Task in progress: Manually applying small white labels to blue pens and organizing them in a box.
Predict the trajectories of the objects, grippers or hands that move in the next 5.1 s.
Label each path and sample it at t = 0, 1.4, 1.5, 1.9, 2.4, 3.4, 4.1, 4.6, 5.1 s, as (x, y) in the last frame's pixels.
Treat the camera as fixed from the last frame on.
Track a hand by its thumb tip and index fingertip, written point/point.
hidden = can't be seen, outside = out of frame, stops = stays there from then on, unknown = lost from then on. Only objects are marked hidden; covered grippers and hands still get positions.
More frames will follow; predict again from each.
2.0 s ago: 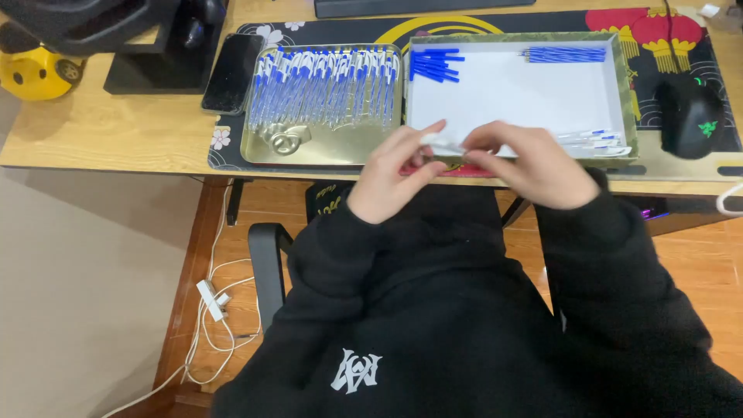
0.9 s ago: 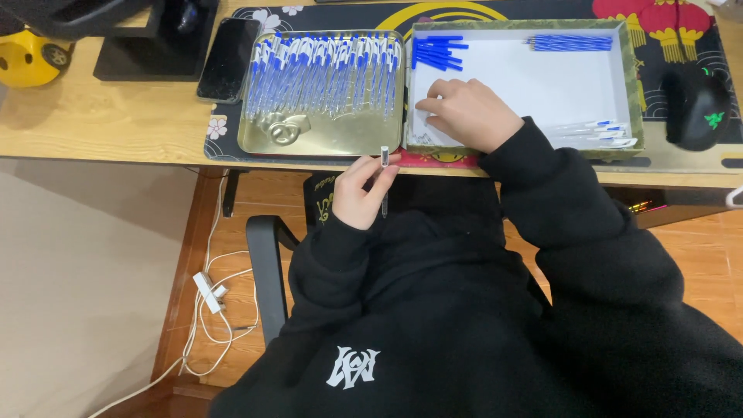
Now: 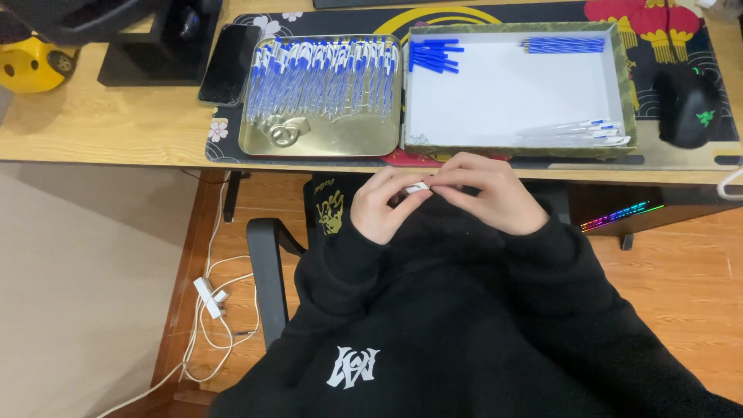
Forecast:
clear pen barrel with white clip: (413, 189) (420, 190) (421, 190) (414, 188) (417, 192) (414, 202) (399, 191) (393, 184) (389, 183)
thin blue ink refill: hidden hidden hidden (562, 23) (526, 93) (477, 169) (433, 175) hidden hidden
left hand: (429, 193)/(426, 177) (431, 194)/(434, 183) (431, 194)/(435, 184) (427, 189)/(427, 184) (432, 193)/(439, 184) (437, 198)/(441, 193) (420, 186)/(424, 177) (410, 178)/(417, 172) (405, 178)/(411, 171)
right hand: (438, 189)/(428, 186) (566, 59)/(582, 50) (564, 59)/(580, 50) (580, 47)/(581, 28) (526, 114)/(512, 99) (479, 162)/(470, 155) (464, 145)/(453, 134) (447, 88)/(446, 89) (424, 72)/(425, 52)

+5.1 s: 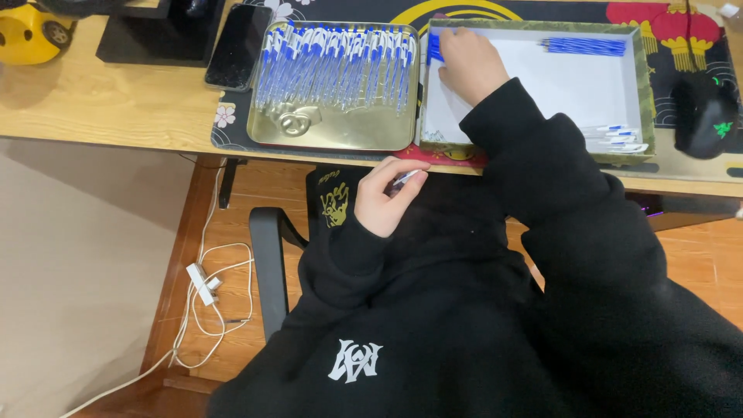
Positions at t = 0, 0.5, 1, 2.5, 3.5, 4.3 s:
clear pen barrel with white clip: (404, 179) (409, 184) (408, 183) (407, 188) (409, 181) (422, 187)
left hand: (422, 174)/(428, 167) (431, 179)/(435, 172) (429, 177)/(432, 172) (429, 181)/(429, 167) (427, 179)/(422, 166) (443, 185)/(440, 171)
right hand: (440, 65)/(442, 44) (420, 76)/(427, 49) (432, 82)/(430, 61) (444, 156)/(433, 147) (433, 167)/(419, 155) (457, 197)/(435, 176)

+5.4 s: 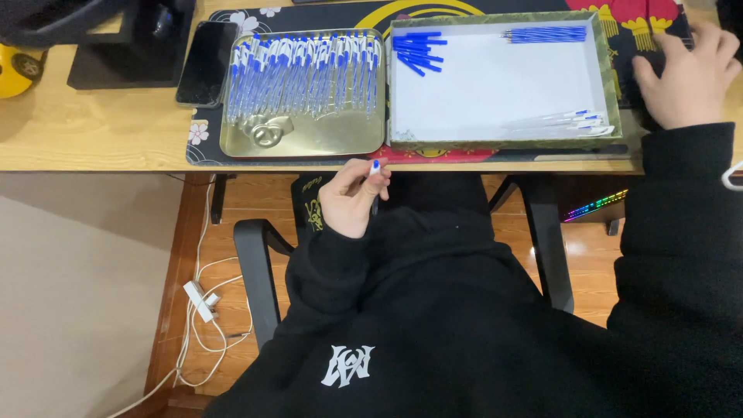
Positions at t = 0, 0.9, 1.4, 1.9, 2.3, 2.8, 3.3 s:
clear pen barrel with white clip: (374, 176) (355, 177) (363, 180) (354, 180) (366, 191) (349, 183) (335, 186)
blue pen plunger: (376, 165) (331, 134) (336, 140) (325, 141) (330, 142) (337, 143) hidden
black computer mouse: (659, 84) (660, 84) (657, 83) (652, 81) stops
left hand: (381, 172)/(388, 172) (348, 161)/(325, 126) (355, 160)/(333, 133) (346, 162)/(324, 131) (361, 174)/(338, 144) (342, 166)/(339, 138) (303, 163)/(335, 177)
right hand: (639, 59)/(665, 30) (649, 78)/(670, 55) (647, 80)/(676, 46) (630, 81)/(626, 94) (623, 74)/(621, 88) (637, 76)/(640, 92) (645, 99)/(644, 77)

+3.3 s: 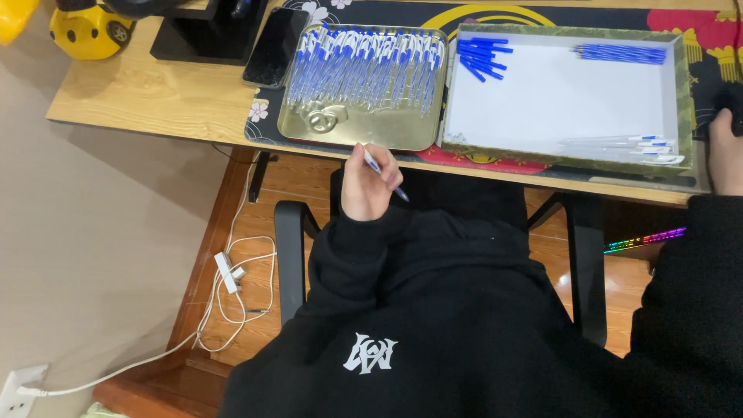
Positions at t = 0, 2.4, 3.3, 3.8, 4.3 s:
black computer mouse: (729, 109) hidden outside stops
left hand: (357, 147)/(386, 165) (360, 44)/(350, 46) (544, 13)/(539, 16) (620, 184)/(740, 135) (667, 317)/(725, 312)
right hand: (721, 132)/(723, 108) (697, 120)/(699, 122) (390, 171)/(373, 168) (430, 101)/(435, 98) unknown

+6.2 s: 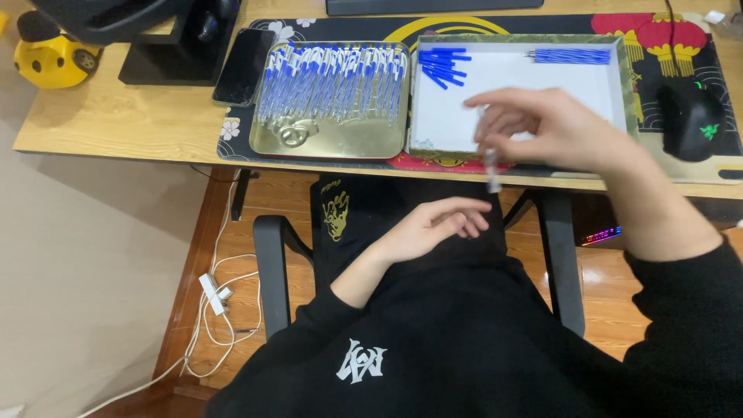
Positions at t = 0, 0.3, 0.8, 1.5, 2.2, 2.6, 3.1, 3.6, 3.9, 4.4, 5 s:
clear pen barrel with white clip: (489, 151) (414, 170) (414, 200) (408, 207) (410, 211) (402, 207) (404, 209) (399, 208) (406, 209) stops
left hand: (460, 217)/(482, 204) (393, 167)/(425, 166) (403, 174)/(412, 182) (412, 179)/(424, 172) (416, 181)/(430, 179) (412, 178)/(429, 169) (417, 180)/(432, 173) stops
right hand: (488, 148)/(467, 120) (438, 199)/(421, 199) (434, 89)/(431, 86) (448, 84)/(440, 75) (450, 78)/(448, 79) (451, 79)/(446, 81) (453, 69)/(451, 66) (487, 64)/(482, 69) (434, 144)/(430, 142) (425, 143)/(423, 142) (431, 138)/(429, 134)

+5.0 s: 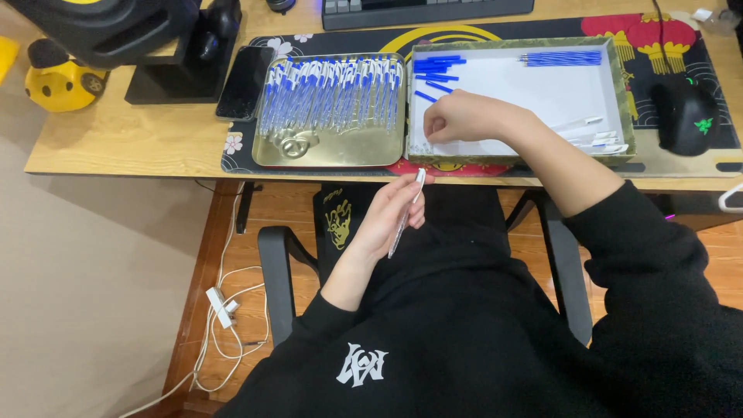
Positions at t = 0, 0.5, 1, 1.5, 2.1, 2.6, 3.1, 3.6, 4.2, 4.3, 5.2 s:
clear pen barrel with white clip: (406, 214) (406, 213) (411, 208) (417, 204) (421, 199) (423, 200) hidden hidden hidden hidden (430, 197)
thin blue ink refill: hidden hidden hidden hidden hidden hidden hidden hidden (576, 51) (561, 71) (466, 161)
left hand: (417, 184)/(434, 177) (416, 183)/(432, 176) (415, 183)/(436, 184) (426, 188)/(436, 182) (429, 198)/(438, 191) (428, 198)/(436, 191) (431, 198)/(441, 194) (432, 199)/(443, 196) (434, 199)/(443, 197) (435, 199)/(443, 197) (434, 198)/(441, 190)
right hand: (430, 141)/(428, 137) (442, 137)/(440, 134) (465, 138)/(464, 136) (450, 162)/(433, 154) (427, 195)/(424, 189) (429, 194)/(421, 190) (552, 65)/(565, 63) (551, 67)/(565, 57) (579, 55)/(561, 45) (556, 77)/(546, 63) (455, 169)/(453, 158)

